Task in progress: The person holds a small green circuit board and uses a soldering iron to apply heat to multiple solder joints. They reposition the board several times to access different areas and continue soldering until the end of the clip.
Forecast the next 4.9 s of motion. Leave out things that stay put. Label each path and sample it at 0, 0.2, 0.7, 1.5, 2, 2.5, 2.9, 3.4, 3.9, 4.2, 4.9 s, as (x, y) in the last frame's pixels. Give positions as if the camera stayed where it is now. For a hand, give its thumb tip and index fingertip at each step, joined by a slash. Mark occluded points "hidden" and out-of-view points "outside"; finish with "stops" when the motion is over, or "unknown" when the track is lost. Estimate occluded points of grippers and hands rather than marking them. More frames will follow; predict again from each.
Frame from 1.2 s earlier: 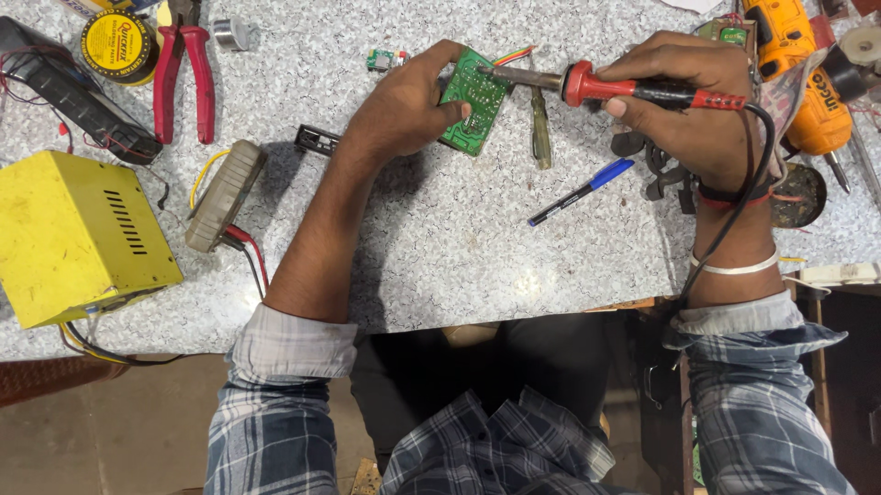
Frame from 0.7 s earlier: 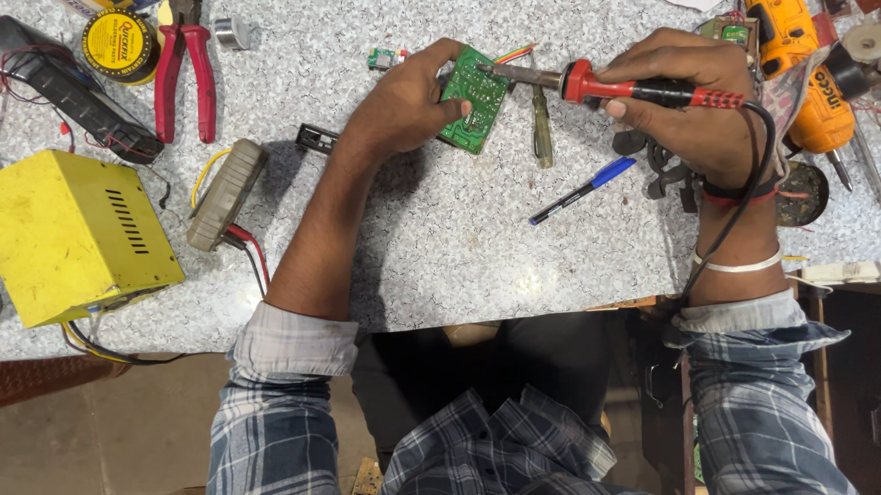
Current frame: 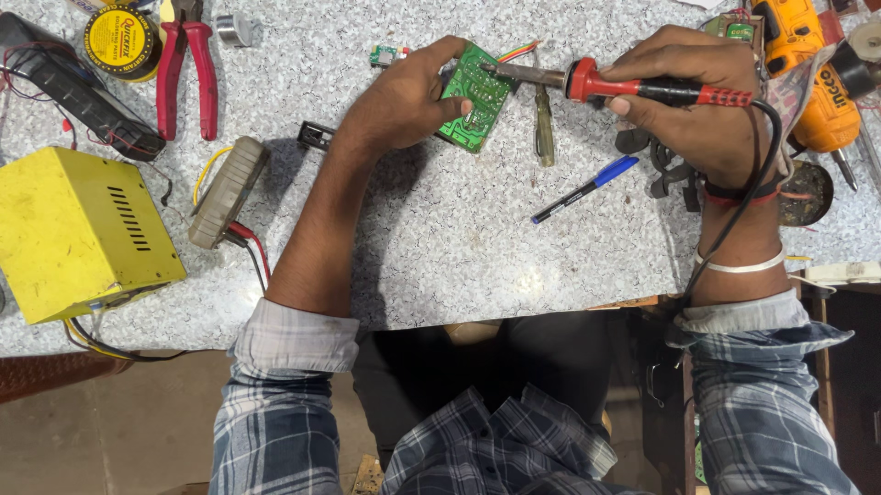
small green circuit board with wires: (475, 98) (476, 98) (474, 98) (482, 100) (494, 78) (498, 87) (497, 86) (491, 92) (489, 90) (486, 92) (488, 107)
red and black soldering iron: (617, 85) (617, 86) (614, 86) (623, 75) (656, 45) (656, 42) (655, 42) (645, 54) (627, 69) (624, 71) (622, 83)
left hand: (472, 107)/(474, 55) (470, 107)/(470, 57) (471, 107)/(470, 55) (483, 106)/(468, 59) (490, 89)/(478, 22) (491, 85)/(484, 39) (489, 82)/(480, 43) (486, 89)/(477, 62) (482, 84)/(469, 57) (479, 87)/(466, 61) (488, 108)/(465, 77)
right hand: (608, 105)/(610, 72) (608, 108)/(611, 76) (603, 109)/(605, 76) (621, 75)/(612, 58) (699, 29)/(673, 47) (700, 28)/(676, 46) (696, 28)/(675, 45) (672, 43)/(652, 49) (625, 82)/(618, 56) (618, 94)/(613, 61) (616, 106)/(610, 84)

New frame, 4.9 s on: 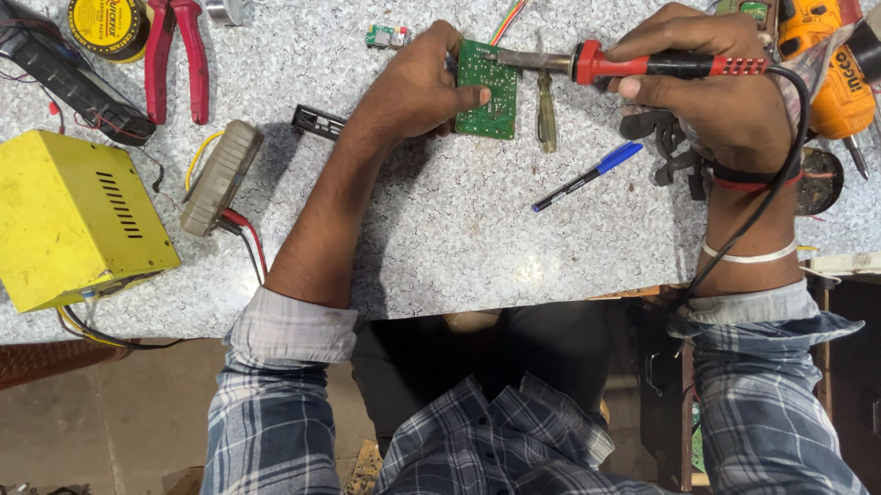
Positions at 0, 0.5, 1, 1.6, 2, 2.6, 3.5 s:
red and black soldering iron: (625, 65) (620, 65) (632, 61) (629, 61) (628, 63) (642, 63) (649, 44)
right hand: (618, 89)/(613, 65) (610, 90)/(607, 66) (624, 75)/(621, 45) (622, 71)/(619, 43) (624, 72)/(624, 41) (638, 69)/(635, 43) (666, 32)/(647, 37)

